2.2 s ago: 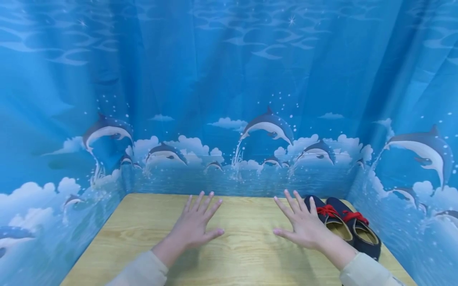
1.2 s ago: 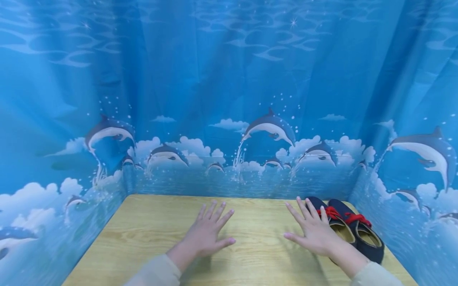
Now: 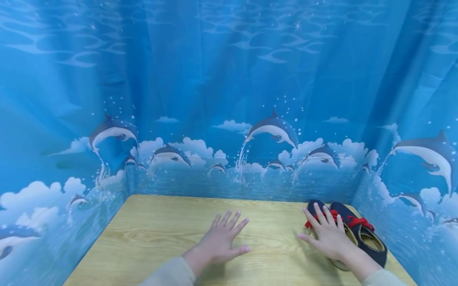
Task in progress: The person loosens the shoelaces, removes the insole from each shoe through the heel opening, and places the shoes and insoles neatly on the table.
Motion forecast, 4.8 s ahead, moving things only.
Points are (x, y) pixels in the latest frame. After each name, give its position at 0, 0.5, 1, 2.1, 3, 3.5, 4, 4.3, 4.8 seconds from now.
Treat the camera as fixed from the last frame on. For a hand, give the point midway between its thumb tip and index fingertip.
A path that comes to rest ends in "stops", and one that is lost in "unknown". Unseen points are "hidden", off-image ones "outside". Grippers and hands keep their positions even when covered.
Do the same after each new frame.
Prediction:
navy shoe with red laces: (334, 227) (334, 227) (334, 227) (327, 232) (323, 233) (312, 234) (300, 236) (294, 237) (291, 239)
right hand: (300, 220) (306, 220) (313, 218) (318, 222) (316, 226) (307, 230) (295, 234) (289, 236) (284, 239)

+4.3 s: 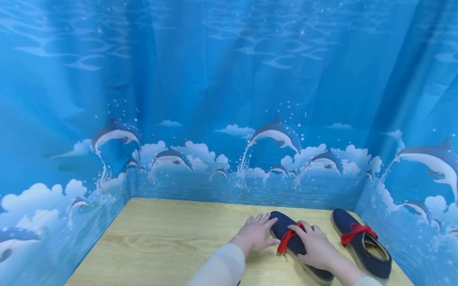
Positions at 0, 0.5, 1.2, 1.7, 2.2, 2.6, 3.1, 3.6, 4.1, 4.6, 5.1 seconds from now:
navy shoe with red laces: (298, 245) (294, 246) (286, 249) (277, 249) (270, 250) (266, 251) (264, 252) (260, 254) (256, 256) (253, 257) (253, 257)
right hand: (292, 243) (286, 245) (279, 249) (272, 251) (264, 253) (262, 255) (261, 256) (255, 258) (251, 261) (249, 262) (258, 255)

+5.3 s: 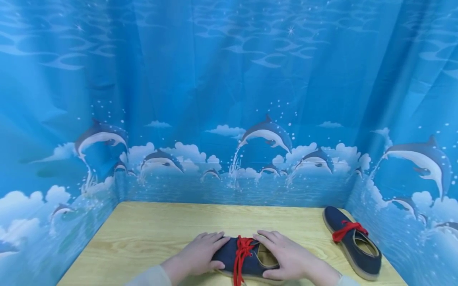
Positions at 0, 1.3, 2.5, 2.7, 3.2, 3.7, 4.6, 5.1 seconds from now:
left hand: (229, 253) (221, 258) stops
right hand: (255, 254) (248, 254) (241, 238) (237, 234) (231, 238) (233, 241) (251, 210) (267, 209)

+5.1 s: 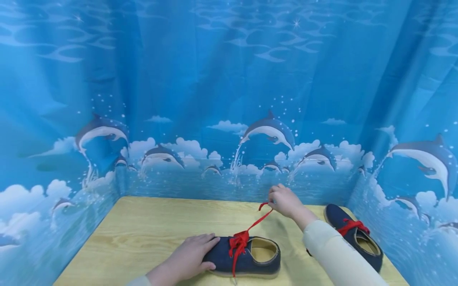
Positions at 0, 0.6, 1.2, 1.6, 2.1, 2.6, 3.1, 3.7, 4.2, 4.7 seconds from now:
right hand: (268, 206) (272, 217) (255, 221) (245, 231) (250, 219) (259, 207) (266, 209) (273, 221) (268, 222) (257, 231)

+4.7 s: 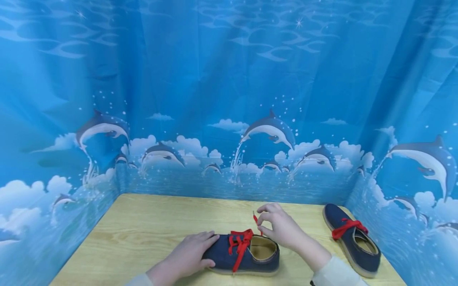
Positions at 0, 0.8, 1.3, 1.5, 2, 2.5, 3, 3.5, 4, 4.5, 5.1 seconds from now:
right hand: (257, 229) (245, 246) (239, 254) (239, 255) (241, 250) (244, 231) (256, 198) (264, 186) (272, 187) (270, 205) (263, 215)

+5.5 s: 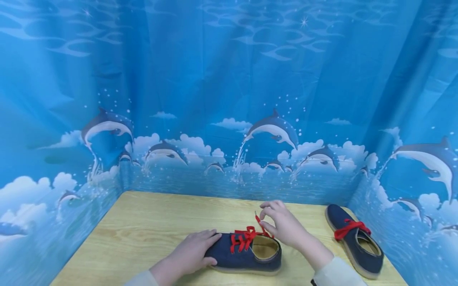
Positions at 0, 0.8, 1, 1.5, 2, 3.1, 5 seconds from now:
right hand: (260, 223) (252, 239) (252, 237) (258, 218) (266, 195) (266, 189) (252, 227)

